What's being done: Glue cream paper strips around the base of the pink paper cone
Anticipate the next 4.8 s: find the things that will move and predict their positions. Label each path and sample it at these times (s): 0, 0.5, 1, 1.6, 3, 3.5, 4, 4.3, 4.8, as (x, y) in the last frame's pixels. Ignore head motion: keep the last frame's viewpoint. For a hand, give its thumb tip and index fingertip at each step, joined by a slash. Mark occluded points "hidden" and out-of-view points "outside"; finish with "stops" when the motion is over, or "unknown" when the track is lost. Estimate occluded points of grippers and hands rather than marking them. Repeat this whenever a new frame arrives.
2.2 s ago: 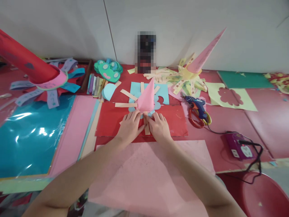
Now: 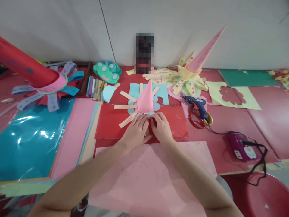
pink paper cone with blue flower base and cream strips: (146, 101) (146, 101) (146, 101) (146, 101) (144, 99) (147, 97) (144, 102) (144, 92) (146, 99)
left hand: (151, 134)/(150, 121) (149, 129)/(148, 119) (144, 125)/(145, 120) (141, 112)/(143, 111) (150, 78)/(152, 81) (156, 79)/(159, 81) (149, 81)/(153, 80) (143, 65)/(147, 65) (152, 78)/(156, 78)
right hand: (153, 119)/(149, 120) (154, 120)/(150, 120) (154, 119)/(150, 120) (163, 113)/(160, 113) (167, 110)/(164, 108) (167, 110)/(165, 107) (169, 109)/(168, 108) (173, 109)/(172, 108) (175, 109)/(173, 107)

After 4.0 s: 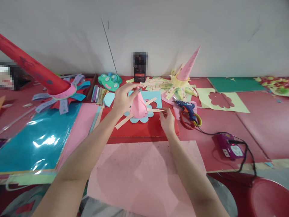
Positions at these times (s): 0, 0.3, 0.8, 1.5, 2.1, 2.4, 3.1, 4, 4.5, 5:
pink paper cone with blue flower base and cream strips: (139, 105) (138, 97) (140, 103) stops
rounded light blue paper cutout: (109, 99) (109, 99) (109, 99) (109, 99) (109, 99) (110, 97) (94, 94) stops
left hand: (140, 89)/(143, 88) (132, 77)/(136, 77) (141, 86)/(144, 86) (142, 88)/(144, 88) (106, 93)/(107, 90) (108, 101)/(110, 97) (113, 101)/(114, 101) (112, 101)/(114, 97) (109, 103)/(110, 98) (108, 103)/(108, 99)

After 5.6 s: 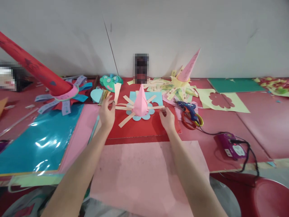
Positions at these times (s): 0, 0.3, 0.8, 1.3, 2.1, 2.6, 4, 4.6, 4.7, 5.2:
cream paper strip: (117, 93) (132, 101) (141, 108) (147, 116) (149, 118) (149, 116) (150, 117) stops
cream paper strip: (121, 105) (128, 98) (143, 107) (151, 115) (153, 121) stops
left hand: (113, 102)/(112, 96) (130, 111)/(126, 105) (134, 118)/(135, 114) (138, 121)/(141, 119) (138, 118)/(138, 118) (140, 120)/(139, 123) (139, 122)/(141, 123) stops
right hand: (161, 112)/(160, 111) (160, 111)/(159, 109) (142, 120)/(141, 117) (143, 119)/(143, 119) (147, 116)/(143, 114) (145, 116)/(143, 120) (146, 116)/(147, 125) stops

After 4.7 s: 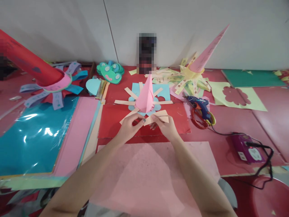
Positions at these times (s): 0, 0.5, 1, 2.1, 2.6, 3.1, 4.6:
cream paper strip: (156, 116) (156, 116) (155, 116) (151, 113) (147, 107) (151, 111) hidden
cream paper strip: (161, 119) (161, 119) (160, 119) (156, 112) (166, 116) (161, 120) (161, 120)
left hand: (144, 120)/(145, 123) (144, 121)/(146, 123) (145, 123)/(147, 124) (145, 120)/(143, 123) (142, 116)/(141, 118) (147, 120)/(145, 121) (140, 120)/(139, 111)
right hand: (152, 115)/(151, 122) (152, 114)/(151, 120) (151, 115)/(151, 121) (153, 115)/(154, 117) (165, 114)/(166, 118) (158, 111)/(155, 114) (202, 108)/(202, 108)

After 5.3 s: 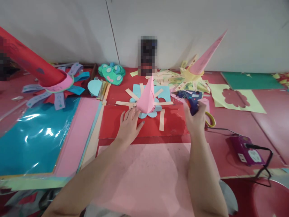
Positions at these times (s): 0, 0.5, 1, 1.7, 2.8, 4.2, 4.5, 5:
dark blue hot glue gun: (191, 100) (173, 104) (163, 108) (164, 108) (167, 108) (218, 96) (204, 104) (202, 104)
left hand: (141, 121)/(141, 112) (139, 119)/(143, 117) (138, 119)/(143, 117) (138, 119)/(143, 117) (138, 119)/(142, 117) (138, 119)/(143, 117) (138, 119)/(143, 116) (135, 116)/(141, 115)
right hand: (185, 105)/(194, 102) (171, 112)/(178, 105) (166, 112)/(167, 109) (168, 113)/(169, 109) (171, 112)/(171, 108) (214, 104)/(219, 101) (204, 108)/(216, 104) (204, 113)/(210, 103)

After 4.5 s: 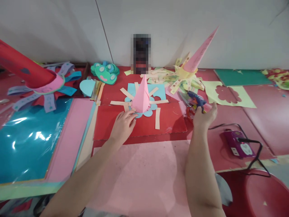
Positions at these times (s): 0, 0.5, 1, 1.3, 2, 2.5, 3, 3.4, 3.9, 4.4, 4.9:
cream paper strip: (126, 107) (126, 107) (128, 114) (128, 114) (130, 112) (147, 112) (143, 110) (146, 114) (153, 113) (149, 117) (149, 116)
left hand: (133, 118)/(138, 116) (130, 116)/(136, 114) (134, 121)/(129, 118) (131, 123)/(130, 121) (124, 112)/(126, 112) (133, 112)/(133, 114) (134, 113)/(134, 114) (142, 124)/(142, 127) (142, 126)/(143, 128) (145, 123)/(143, 127) (145, 124)/(144, 128)
right hand: (198, 106)/(209, 101) (198, 110)/(204, 101) (155, 115)/(149, 112) (154, 116)/(148, 115) (156, 114)/(151, 113) (154, 111)/(151, 115) (151, 112)/(148, 116) (149, 113)/(145, 120) (155, 110)/(154, 116) (150, 113)/(150, 120) (153, 111)/(150, 116)

